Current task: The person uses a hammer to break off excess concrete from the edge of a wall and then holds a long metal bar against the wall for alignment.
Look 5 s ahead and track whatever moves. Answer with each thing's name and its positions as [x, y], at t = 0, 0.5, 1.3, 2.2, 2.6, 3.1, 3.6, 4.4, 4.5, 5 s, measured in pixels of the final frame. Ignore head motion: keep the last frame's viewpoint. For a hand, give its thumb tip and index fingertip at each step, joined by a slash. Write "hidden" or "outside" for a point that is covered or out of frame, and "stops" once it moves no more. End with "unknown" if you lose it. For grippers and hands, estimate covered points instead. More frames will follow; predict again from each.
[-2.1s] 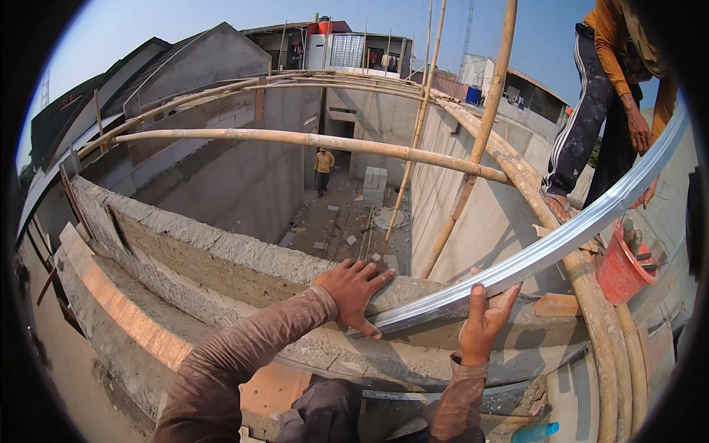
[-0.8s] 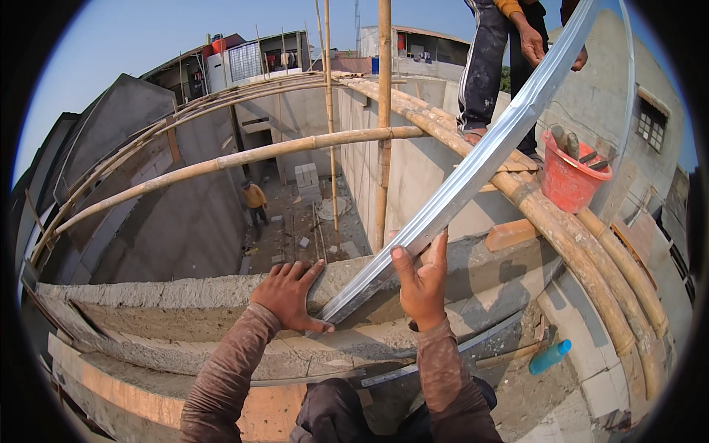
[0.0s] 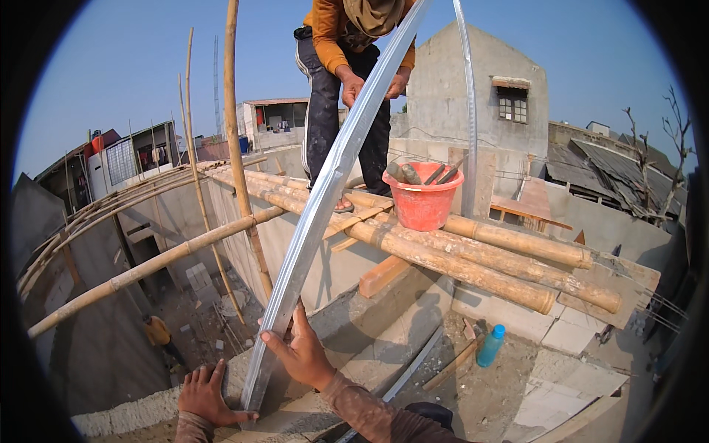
long silver metal bar: [327, 190] [323, 195] [320, 199] [321, 197] [327, 184] [326, 187] [299, 209] [264, 261] [272, 233] [300, 218]
right hand: [266, 335]/[285, 294] [266, 333]/[285, 295] [265, 333]/[285, 295] [263, 336]/[283, 299] [264, 333]/[282, 297] [264, 334]/[284, 295] [257, 334]/[290, 290] [249, 334]/[285, 284] [249, 337]/[285, 285] [259, 334]/[290, 290]

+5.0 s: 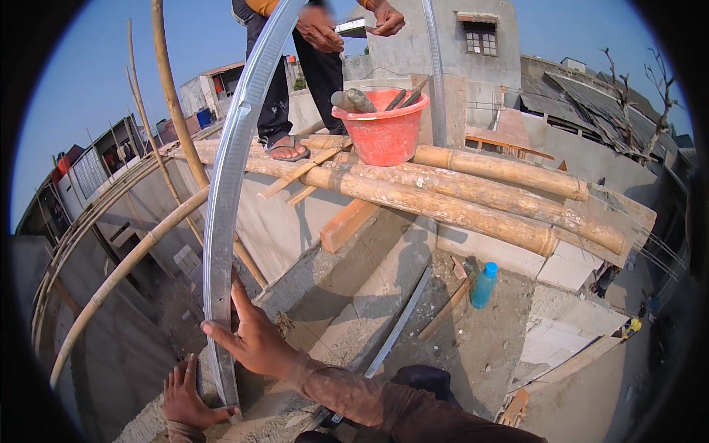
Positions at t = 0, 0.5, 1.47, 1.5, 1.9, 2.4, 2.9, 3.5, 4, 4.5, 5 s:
long silver metal bar: [226, 177] [230, 170] [240, 147] [240, 146] [243, 142] [245, 141] [244, 141] [239, 168] [224, 256] [223, 264] [227, 250]
right hand: [207, 325]/[233, 265] [208, 326]/[229, 267] [210, 323]/[231, 267] [210, 323]/[231, 267] [212, 323]/[227, 275] [214, 319]/[227, 267] [214, 316]/[226, 264] [213, 318]/[228, 259] [214, 312]/[219, 280] [212, 314]/[224, 256] [214, 313]/[220, 272]

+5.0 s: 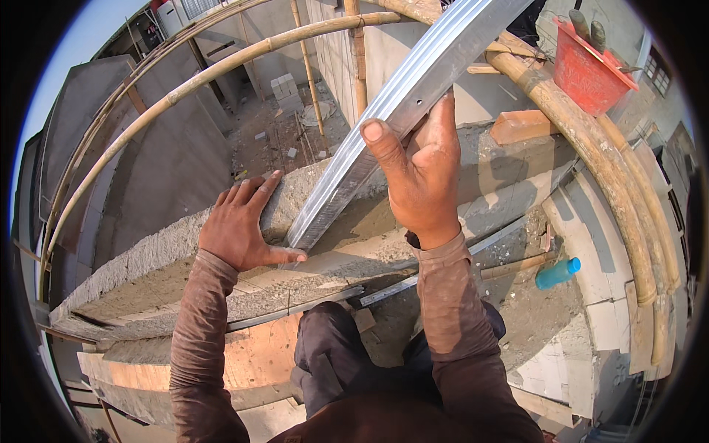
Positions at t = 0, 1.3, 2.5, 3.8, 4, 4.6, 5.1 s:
long silver metal bar: [438, 61] outside outside stops
right hand: [374, 128]/[398, 84] [362, 131]/[411, 76] [368, 130]/[412, 79] [365, 131]/[401, 78] [365, 130]/[406, 78] stops

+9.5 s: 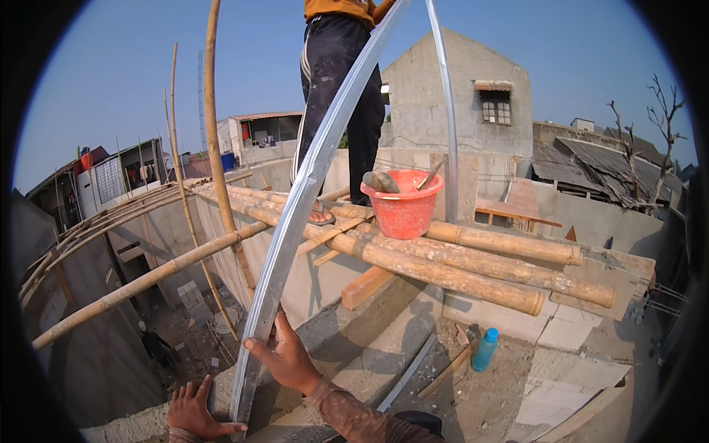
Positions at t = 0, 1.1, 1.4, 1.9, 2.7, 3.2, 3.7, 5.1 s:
long silver metal bar: [301, 195] [302, 197] [302, 198] [303, 198] [295, 252] [313, 282] [330, 280] [330, 277]
left hand: [246, 434]/[202, 381] [246, 434]/[202, 381] [246, 434]/[203, 380] [247, 434]/[203, 380] [257, 432]/[215, 376] [284, 421]/[241, 363] [298, 409]/[257, 350] [297, 410]/[271, 352]
right hand: [250, 340]/[260, 305] [250, 340]/[259, 308] [250, 339]/[260, 308] [250, 340]/[257, 311] [261, 338]/[274, 298] [293, 332]/[301, 296] [314, 327]/[322, 293] [313, 325]/[320, 295]

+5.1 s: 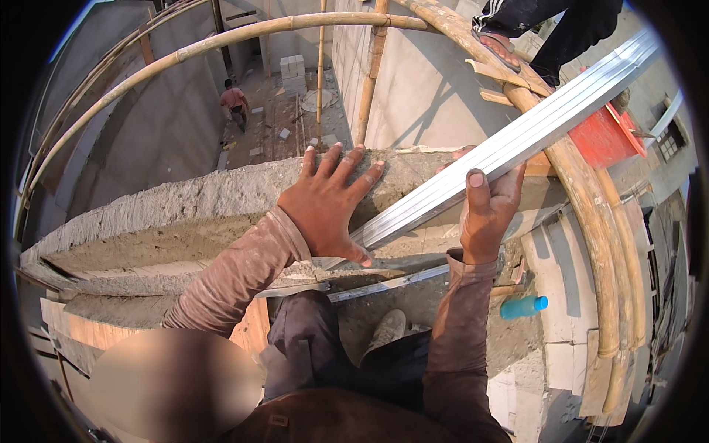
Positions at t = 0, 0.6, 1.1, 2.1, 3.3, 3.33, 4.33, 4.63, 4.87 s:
long silver metal bar: [532, 131] [534, 129] [526, 133] [594, 76] [584, 74] [584, 75] [596, 83] stops
left hand: [356, 251]/[377, 163] [354, 248]/[378, 160] [343, 252]/[357, 158] [351, 251]/[350, 178] stops
right hand: [470, 170]/[496, 139] [471, 168]/[497, 139] [473, 164]/[495, 139] [459, 162]/[486, 137] [453, 162]/[484, 135] [454, 162]/[484, 137] [465, 159]/[489, 138] stops

